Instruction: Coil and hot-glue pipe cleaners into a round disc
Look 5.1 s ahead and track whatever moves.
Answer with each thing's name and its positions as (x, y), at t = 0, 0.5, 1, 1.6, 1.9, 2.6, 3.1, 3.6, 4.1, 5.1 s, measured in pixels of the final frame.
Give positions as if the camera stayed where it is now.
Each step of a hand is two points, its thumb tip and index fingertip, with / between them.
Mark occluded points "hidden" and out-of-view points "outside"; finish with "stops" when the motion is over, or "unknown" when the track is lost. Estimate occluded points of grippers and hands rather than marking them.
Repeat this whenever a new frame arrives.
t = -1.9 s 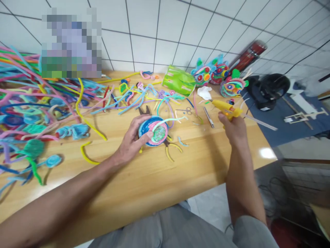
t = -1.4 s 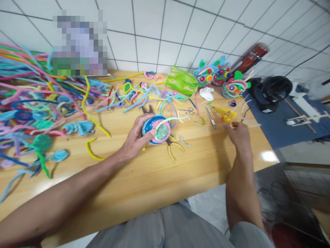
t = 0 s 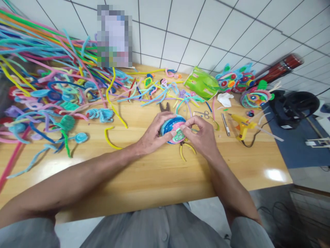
left hand: (176, 134)/(178, 118) (176, 135)/(178, 118) (176, 138)/(179, 120) (177, 139)/(178, 120) (176, 139)/(178, 120) (177, 134)/(177, 121) (179, 135)/(173, 121) (174, 136)/(178, 119) (173, 143)/(180, 122) (169, 130)/(165, 125)
right hand: (183, 126)/(186, 131) (183, 128)/(186, 132) (183, 130)/(187, 135) (182, 130)/(186, 134) (182, 131)/(186, 135) (182, 130)/(186, 132) (182, 132)/(184, 133) (182, 133)/(182, 131) (182, 133)/(183, 132) (182, 130)/(184, 131)

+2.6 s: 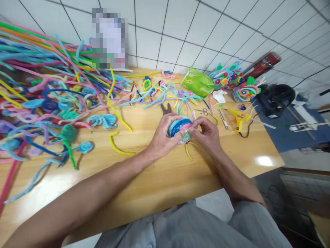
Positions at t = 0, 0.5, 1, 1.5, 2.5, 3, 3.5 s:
left hand: (185, 133)/(183, 120) (186, 134)/(178, 121) (181, 135)/(183, 118) (181, 142)/(185, 121) (179, 130)/(173, 126) (181, 124)/(172, 127) (176, 118)/(163, 130)

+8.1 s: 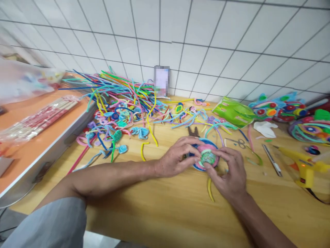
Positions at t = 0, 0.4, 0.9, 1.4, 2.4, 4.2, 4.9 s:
left hand: (200, 160)/(200, 157) (198, 157)/(202, 155) (197, 154)/(211, 151) (195, 159)/(210, 149) (196, 159)/(206, 155) (201, 158)/(204, 147) (202, 158)/(205, 145)

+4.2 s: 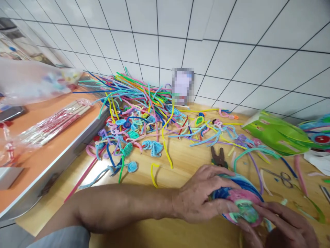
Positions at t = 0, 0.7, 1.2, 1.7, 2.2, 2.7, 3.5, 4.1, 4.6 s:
multicolored coiled pipe cleaner disc: (239, 200) (239, 199) (236, 197) (238, 199) (237, 200) (241, 202) (245, 207) stops
left hand: (241, 216)/(241, 192) (242, 214)/(243, 188) (217, 174)/(217, 181) (223, 171)/(211, 174) (227, 174)/(209, 176) (235, 187)/(214, 182) (233, 189)/(218, 188) (233, 186)/(219, 188) (242, 203)/(228, 194)

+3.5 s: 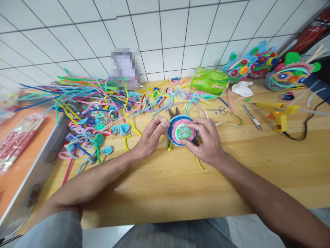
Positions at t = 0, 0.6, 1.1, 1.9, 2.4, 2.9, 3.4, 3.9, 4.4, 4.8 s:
left hand: (166, 122)/(166, 129) (165, 119)/(168, 129) (173, 126)/(172, 129) (174, 130)/(178, 120) (176, 132)/(180, 122) (175, 132)/(180, 122) (180, 127)/(179, 124) (179, 128)/(178, 124) (174, 128)/(178, 123) (179, 128)/(181, 117)

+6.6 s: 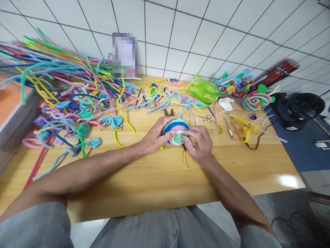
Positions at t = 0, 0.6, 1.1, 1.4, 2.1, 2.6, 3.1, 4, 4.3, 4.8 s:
yellow hot glue gun: (246, 128) (246, 128) (246, 128) (246, 128) (246, 128) (246, 128) (235, 131) (208, 139) stops
right hand: (184, 137)/(182, 131) (180, 138)/(181, 131) (182, 136)/(183, 130) (182, 138)/(182, 130) (185, 133)/(182, 131) (243, 136)/(243, 135) unknown

